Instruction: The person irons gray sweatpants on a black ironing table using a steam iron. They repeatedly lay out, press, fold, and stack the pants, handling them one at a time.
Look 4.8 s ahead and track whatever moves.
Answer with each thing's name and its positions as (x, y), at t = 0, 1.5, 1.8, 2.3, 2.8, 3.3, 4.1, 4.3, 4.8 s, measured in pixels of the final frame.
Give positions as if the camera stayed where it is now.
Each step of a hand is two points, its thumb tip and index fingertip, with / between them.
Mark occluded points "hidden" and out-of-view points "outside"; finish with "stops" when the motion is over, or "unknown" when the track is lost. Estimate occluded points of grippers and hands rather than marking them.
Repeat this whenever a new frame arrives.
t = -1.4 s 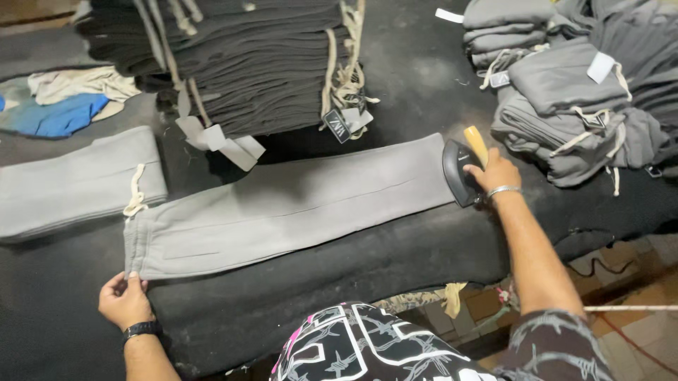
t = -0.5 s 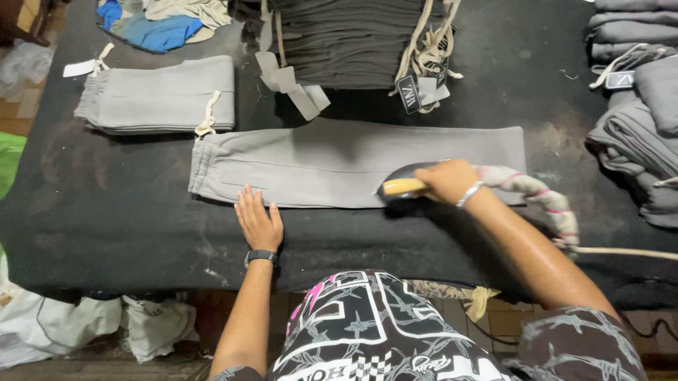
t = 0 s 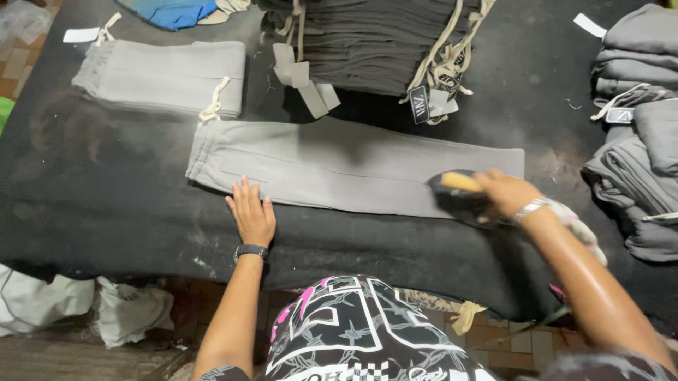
black steam iron with wooden handle: (464, 195) (587, 195) stops
gray sweatpants: (355, 169) (280, 176) (277, 175) (294, 165) (291, 184) (157, 150) (148, 87) (154, 83) (155, 95)
left hand: (267, 200)/(256, 185) (219, 195)/(221, 196) (222, 198)/(224, 195) (228, 192)/(229, 191) (249, 206)/(266, 197) (77, 141)/(63, 131) (168, 146)/(141, 134) (229, 128)/(223, 109) (219, 127)/(218, 118)
right hand: (484, 214)/(479, 180) (355, 217)/(345, 190) (319, 179)/(331, 144) (331, 202)/(341, 180) (344, 207)/(342, 199) (231, 174)/(233, 165) (365, 248)/(368, 240) (366, 243)/(369, 238) (367, 249)/(370, 243)

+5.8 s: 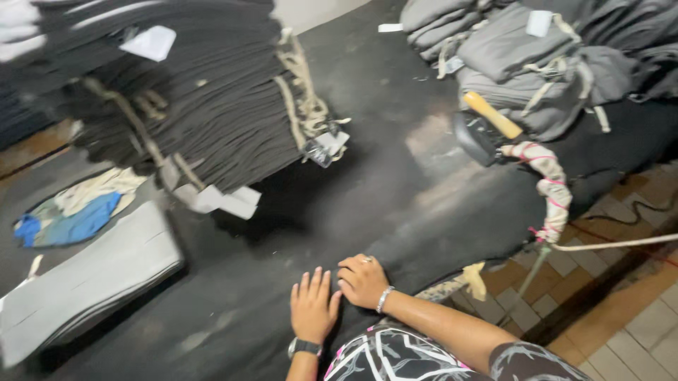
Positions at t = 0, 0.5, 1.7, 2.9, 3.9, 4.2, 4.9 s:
gray sweatpants: (512, 48) (512, 48) (347, 278) (320, 264) (300, 240) (310, 219) (304, 226)
left hand: (338, 292)/(326, 270) (332, 289)/(322, 268) (290, 272)/(290, 265) (234, 310)/(237, 302) (142, 334)/(140, 319) (200, 288)/(203, 303) (194, 300)/(189, 309)
right hand: (339, 284)/(340, 276) (466, 113)/(475, 100) (447, 233)/(445, 233) (382, 252)/(386, 240) (446, 158)/(435, 151) (417, 154)/(410, 148) (418, 170)/(437, 169)

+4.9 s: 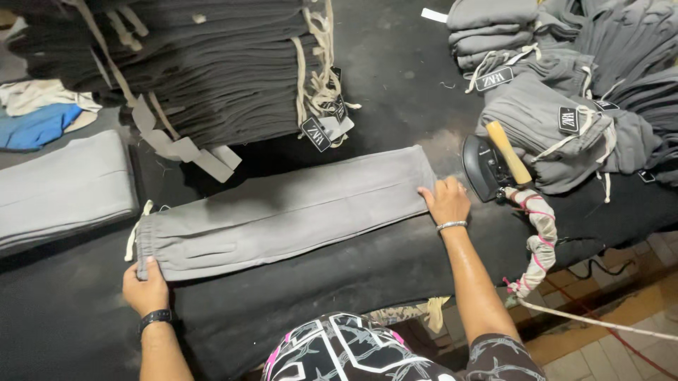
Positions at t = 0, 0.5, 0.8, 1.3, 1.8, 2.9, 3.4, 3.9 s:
black steam iron with wooden handle: (493, 164) (493, 164) (483, 166) (438, 173) (399, 176) (284, 196) (245, 227) (193, 235)
gray sweatpants: (291, 212) (289, 216) (293, 216) (285, 215) (271, 211) (300, 214) (306, 213) (317, 212)
left hand: (150, 259)/(141, 266) (148, 263)/(142, 267) (136, 271)/(140, 269) (138, 257)/(143, 260) (133, 247)/(127, 247) (151, 271)/(147, 263) (146, 273)/(145, 265) (150, 276)/(149, 272)
right hand: (423, 189)/(442, 193) (433, 185)/(443, 187) (485, 168)/(510, 158) (445, 171)/(458, 156) (400, 164)/(407, 157) (284, 202)/(289, 184) (257, 230)/(247, 216) (209, 234)/(199, 214)

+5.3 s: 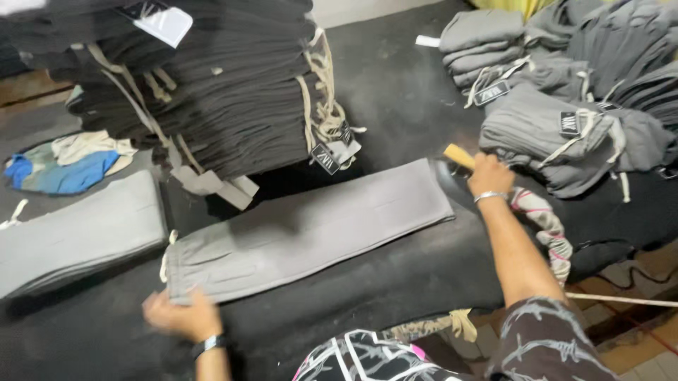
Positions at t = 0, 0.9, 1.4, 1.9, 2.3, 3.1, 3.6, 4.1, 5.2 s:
gray sweatpants: (312, 230) (267, 218) (253, 234) (254, 230) (301, 210) (319, 208) (313, 213) (271, 221) (290, 225)
left hand: (191, 282)/(168, 289) (309, 206)/(320, 222) (226, 263)/(218, 260) (222, 262)/(215, 257) (340, 199)/(334, 171) (295, 250)/(301, 250) (288, 248)/(291, 246) (135, 269)/(140, 256) (304, 272)/(292, 254)
right hand: (476, 163)/(480, 155) (345, 208)/(353, 188) (328, 251)/(319, 237) (323, 247)/(324, 233) (388, 178)/(411, 161) (446, 157)/(456, 159) (438, 197)/(451, 190) (347, 205)/(342, 194) (393, 184)/(395, 163)

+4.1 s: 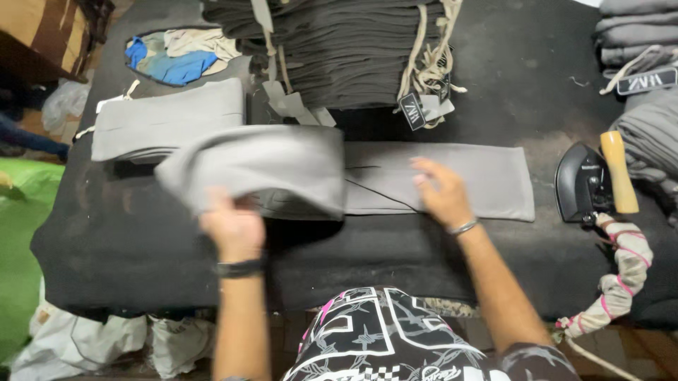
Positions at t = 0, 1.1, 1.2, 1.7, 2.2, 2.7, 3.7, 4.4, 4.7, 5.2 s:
gray sweatpants: (339, 178) (355, 186) (355, 186) (355, 189) (372, 188) (386, 186) (374, 189) stops
left hand: (212, 187)/(218, 176) (354, 236)/(348, 215) (347, 238)/(342, 222) (263, 216)/(257, 206) (269, 151)/(269, 130) (253, 195)/(250, 194) (237, 209)/(225, 195) (320, 175)/(318, 161) (325, 164)/(321, 145) (356, 208)/(345, 180)
right hand: (420, 183)/(418, 170) (470, 174)/(479, 151) (470, 177)/(482, 154) (459, 196)/(477, 182) (462, 197)/(475, 191) (466, 203)/(479, 200) (433, 216)/(461, 180) (398, 205)/(414, 168) (389, 194)/(403, 156) (452, 180)/(479, 152)

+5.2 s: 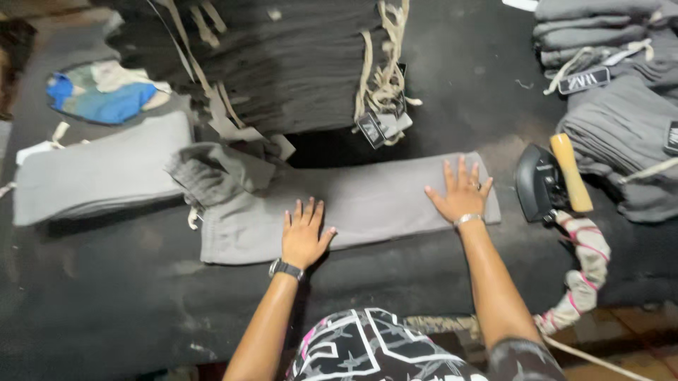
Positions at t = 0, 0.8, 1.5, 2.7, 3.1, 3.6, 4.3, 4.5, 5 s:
black steam iron with wooden handle: (549, 182) (538, 171) (293, 186) (360, 224) (318, 223) (469, 200) (540, 183) stops
gray sweatpants: (344, 206) (344, 206) (326, 220) (316, 207) (325, 204) (325, 204) (357, 212) (359, 206) (348, 221)
left hand: (332, 230)/(318, 202) (207, 247)/(193, 245) (206, 252)/(201, 250) (199, 249)/(195, 252) (196, 249)/(192, 251) (182, 249)/(185, 252) (205, 174)/(182, 162) (215, 218)/(209, 208) (216, 203)/(214, 213)
right hand: (424, 191)/(446, 161) (542, 174)/(561, 165) (291, 197)/(295, 182) (364, 228)/(364, 214) (325, 228)/(324, 213) (480, 212)/(478, 194) (454, 210)/(468, 183) (456, 212)/(470, 187) (460, 211)/(476, 201)

